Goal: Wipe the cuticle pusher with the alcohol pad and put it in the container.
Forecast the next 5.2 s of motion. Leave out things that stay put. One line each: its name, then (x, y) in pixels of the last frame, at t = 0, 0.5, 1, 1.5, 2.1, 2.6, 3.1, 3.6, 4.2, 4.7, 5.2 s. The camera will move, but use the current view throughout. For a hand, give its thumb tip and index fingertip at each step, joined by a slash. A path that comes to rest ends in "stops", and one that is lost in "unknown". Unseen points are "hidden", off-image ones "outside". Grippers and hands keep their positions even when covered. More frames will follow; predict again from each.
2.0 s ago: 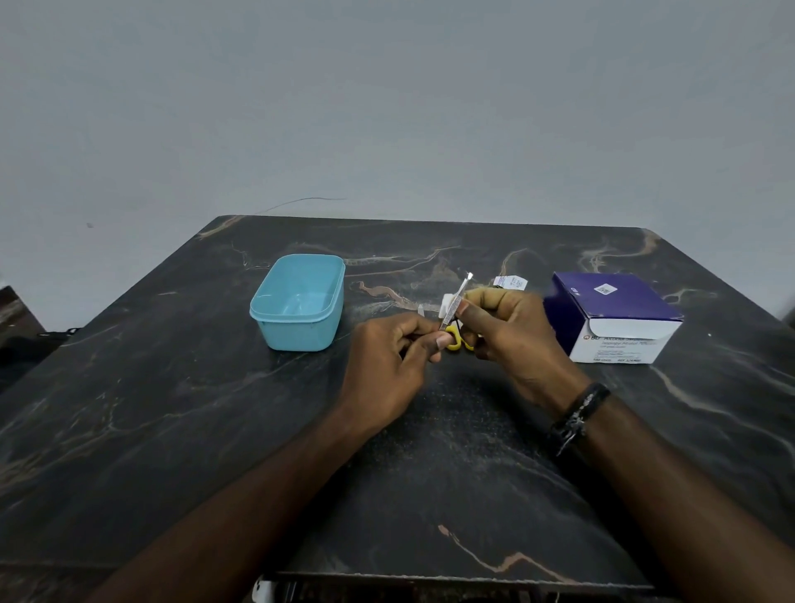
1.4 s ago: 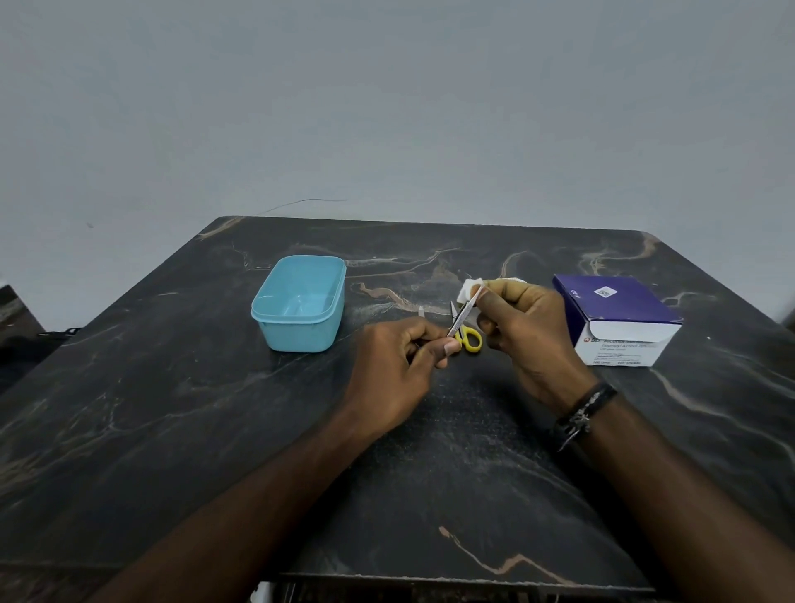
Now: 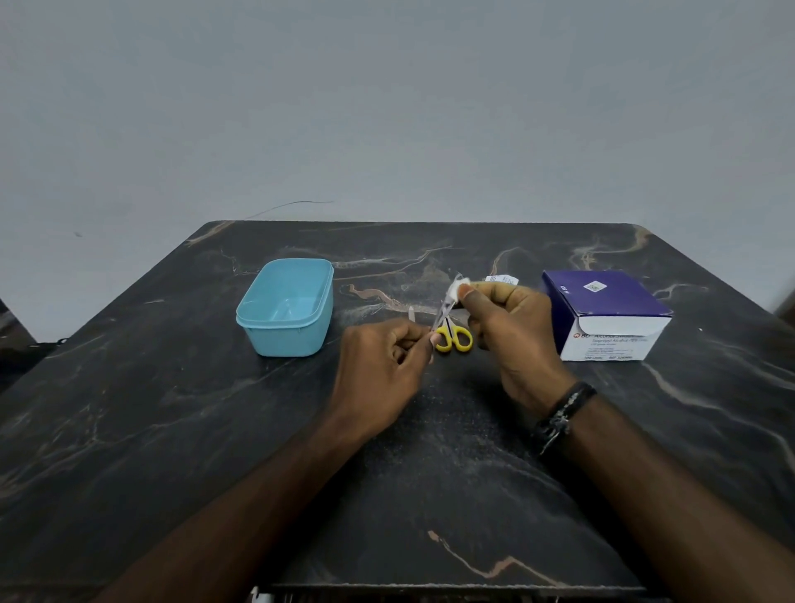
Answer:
silver metal tweezers: (445, 306) (441, 303) (440, 293) (446, 300) (452, 309) (446, 309) (446, 302) (452, 309) (449, 305) (439, 303) (431, 293)
left hand: (436, 334)/(437, 334) (429, 327)/(435, 338) (421, 321)/(429, 332) (424, 326)/(430, 344) (430, 330)/(434, 350) (437, 335)/(440, 332) (425, 329)/(435, 342) (430, 331)/(440, 338) (428, 326)/(436, 338) (415, 316)/(424, 325) (402, 302)/(409, 307)
right hand: (461, 285)/(455, 298) (445, 290)/(439, 301) (467, 278)/(462, 286) (451, 288)/(443, 299) (464, 280)/(459, 296) (458, 286)/(455, 304) (460, 282)/(454, 297) (467, 280)/(466, 295) (460, 284)/(453, 296) (451, 289)/(446, 303) (467, 277)/(458, 280)

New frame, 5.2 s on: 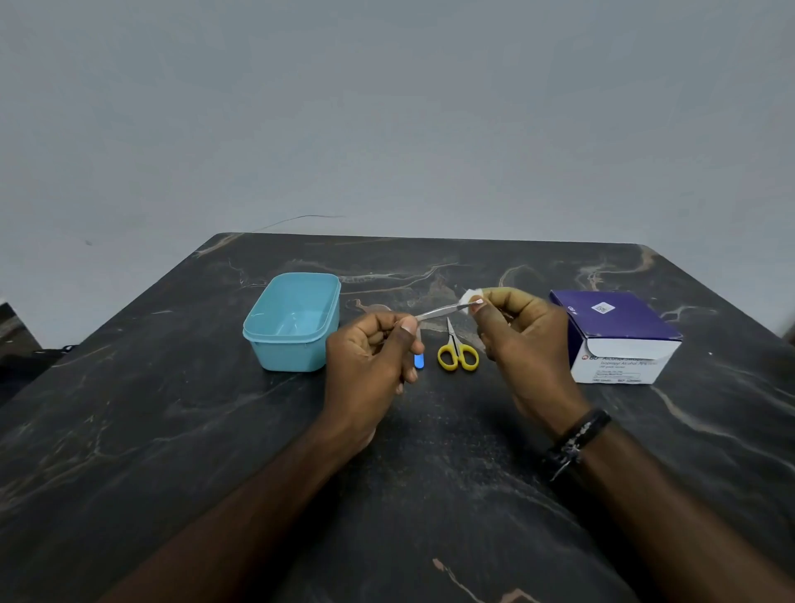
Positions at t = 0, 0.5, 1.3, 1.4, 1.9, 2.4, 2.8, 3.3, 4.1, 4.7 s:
silver metal tweezers: (439, 312) (396, 330) (398, 345) (405, 351) (427, 351) (432, 349) (432, 349) (430, 348) (437, 360) (442, 361)
white alcohol pad: (471, 300) (412, 359) (440, 325) (433, 331) (440, 333) (444, 331) stops
left hand: (409, 320)/(416, 325) (373, 302)/(389, 308) (388, 310)/(405, 315) (398, 316)/(414, 322) (434, 353)/(432, 303) (437, 354)/(437, 304) (437, 355)/(436, 306) (433, 354)/(434, 305) (440, 363)/(428, 319) (447, 365)/(429, 319)
right hand: (475, 296)/(465, 299) (419, 358)/(415, 360) (449, 319)/(442, 329) (441, 325)/(436, 335) (446, 326)/(441, 337) (450, 322)/(443, 336) (448, 325)/(440, 334) (451, 320)/(444, 336) (449, 322)/(444, 338) (450, 327)/(446, 342)

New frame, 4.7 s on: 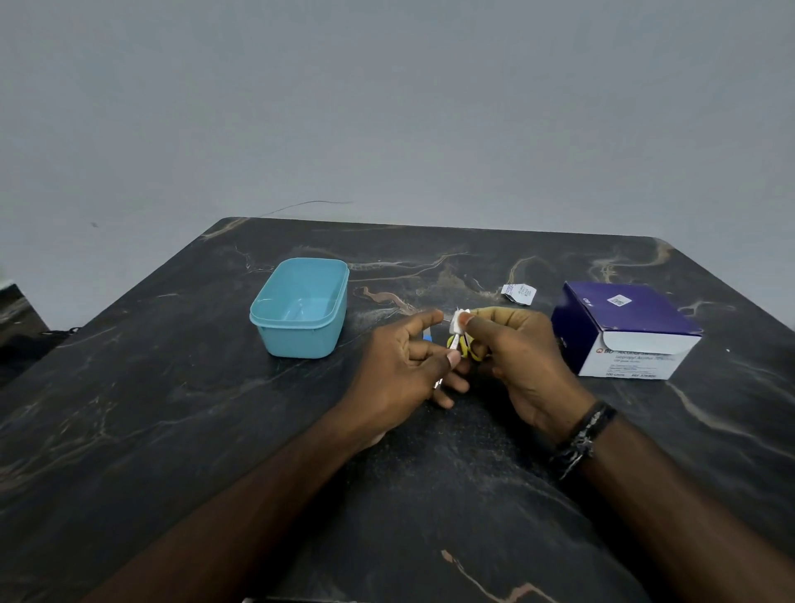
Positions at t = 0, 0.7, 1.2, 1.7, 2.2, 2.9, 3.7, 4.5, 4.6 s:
silver metal tweezers: (452, 351) (450, 347) (447, 343) (446, 344) (452, 346) (449, 342) (421, 336) stops
white alcohol pad: (460, 320) (460, 317) (448, 326) (452, 323) (463, 315) (465, 312) (425, 346) (416, 354) (414, 361)
left hand: (457, 355)/(439, 308) (453, 351)/(438, 303) (448, 348)/(437, 304) (448, 350)/(437, 304) (451, 354)/(439, 304) (449, 344)/(435, 300) (429, 314)/(413, 304) (429, 314)/(409, 293) (432, 317)/(407, 293)
right hand: (461, 316)/(457, 332) (459, 309)/(451, 330) (448, 319)/(443, 344) (452, 316)/(448, 338) (465, 307)/(459, 328) (465, 305)/(461, 321) (426, 339)/(425, 350) (419, 346)/(415, 360) (416, 351)/(413, 365)

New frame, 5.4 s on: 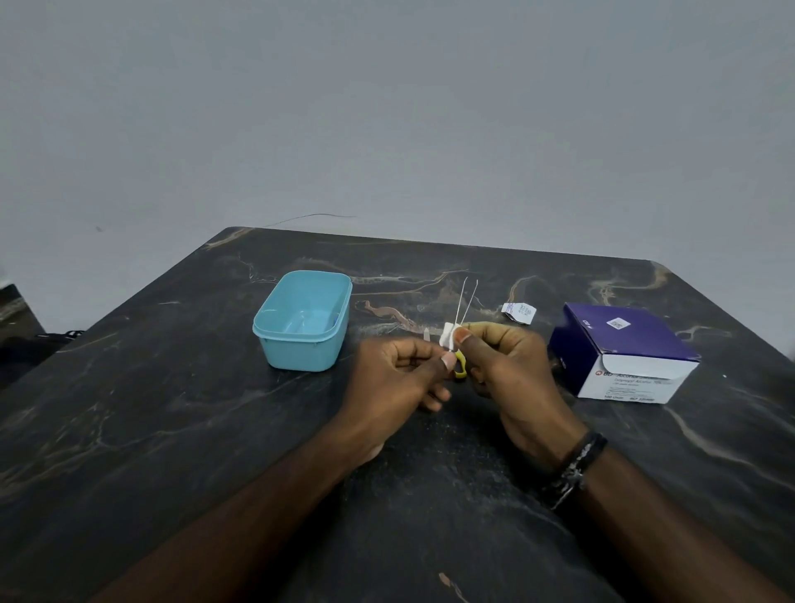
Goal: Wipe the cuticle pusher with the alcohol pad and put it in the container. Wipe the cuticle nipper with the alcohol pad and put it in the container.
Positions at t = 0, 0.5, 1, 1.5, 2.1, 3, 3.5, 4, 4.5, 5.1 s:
silver metal tweezers: (460, 318) (464, 320) (446, 323) (448, 324) (452, 349) (464, 347) (456, 342) (433, 301) (318, 275) hidden
white alcohol pad: (448, 334) (462, 327) (449, 333) (441, 343) (462, 333) (480, 322) (478, 327) (503, 310) (482, 320) (475, 324)
left hand: (452, 356)/(451, 359) (454, 363)/(456, 367) (456, 365)/(468, 383) (440, 365)/(433, 400) (452, 374)/(429, 381) (457, 377)/(437, 375) (450, 373)/(431, 372) (415, 345)/(408, 360) (281, 277)/(280, 298) (311, 313)/(297, 299)
right hand: (458, 331)/(445, 337) (468, 322)/(459, 330) (451, 327)/(442, 343) (445, 335)/(440, 352) (465, 325)/(457, 339) (486, 313)/(480, 325) (482, 315)/(478, 329) (509, 299)/(503, 310) (486, 309)/(483, 319) (481, 312)/(477, 322)

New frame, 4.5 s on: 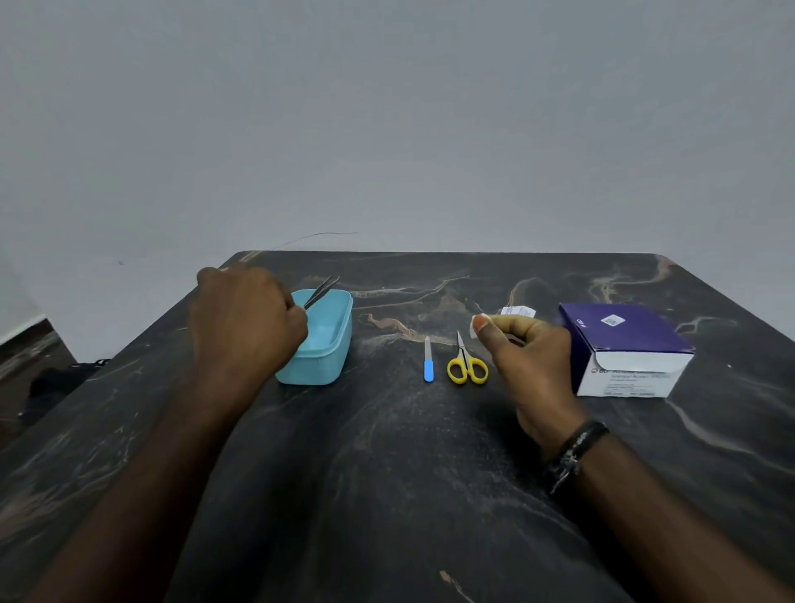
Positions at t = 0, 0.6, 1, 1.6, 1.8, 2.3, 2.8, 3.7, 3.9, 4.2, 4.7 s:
silver metal tweezers: (317, 295) hidden hidden (328, 337) stops
blue-handled metal cuticle pusher / nail file: (429, 359) (429, 359) (429, 359) (429, 359) (429, 361) (432, 352) (473, 345) stops
left hand: (283, 299)/(283, 318) (315, 330)/(302, 317) (341, 292)/(330, 294) (433, 354)/(413, 354) (428, 359)/(416, 359) (425, 359)/(413, 351) (471, 357)/(469, 359) (470, 361)/(466, 364) (469, 370)/(467, 366) (470, 377)/(473, 371) (468, 376)/(471, 371)
right hand: (478, 315)/(477, 325) (474, 318)/(471, 329) (473, 315)/(471, 330) (488, 313)/(486, 324) (484, 316)/(479, 327) (487, 319)/(476, 319) (486, 317)/(475, 322) (469, 329)/(459, 339) (464, 334)/(457, 344) (473, 325)/(460, 336) (469, 330)/(454, 336)

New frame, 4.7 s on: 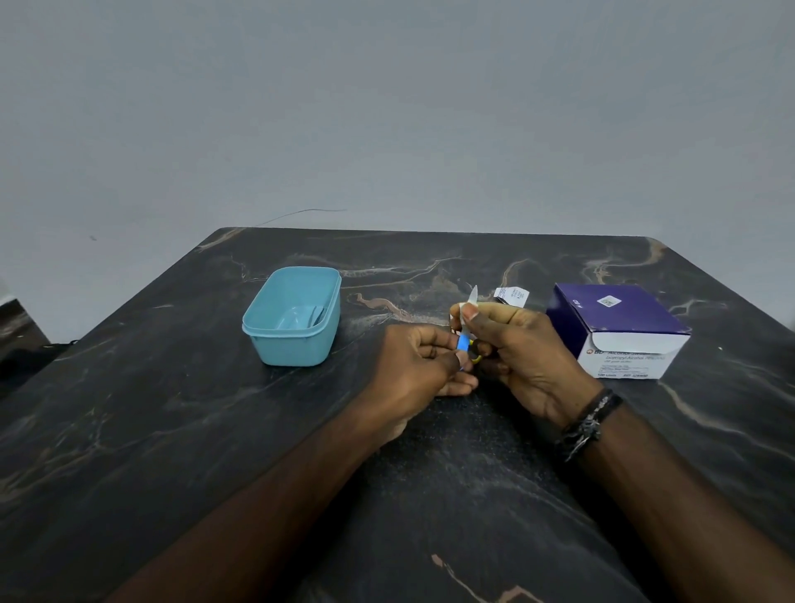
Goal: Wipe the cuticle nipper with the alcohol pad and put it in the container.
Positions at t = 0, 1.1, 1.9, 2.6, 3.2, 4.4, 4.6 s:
white alcohol pad: (467, 311) (474, 317) (481, 324) (468, 317) (477, 320) (465, 312) (473, 304)
right hand: (463, 309)/(447, 315) (478, 296)/(460, 300) (480, 292)/(478, 300) (464, 323)/(462, 306) (476, 306)/(479, 294) (466, 321)/(457, 310) (472, 312)/(462, 306)

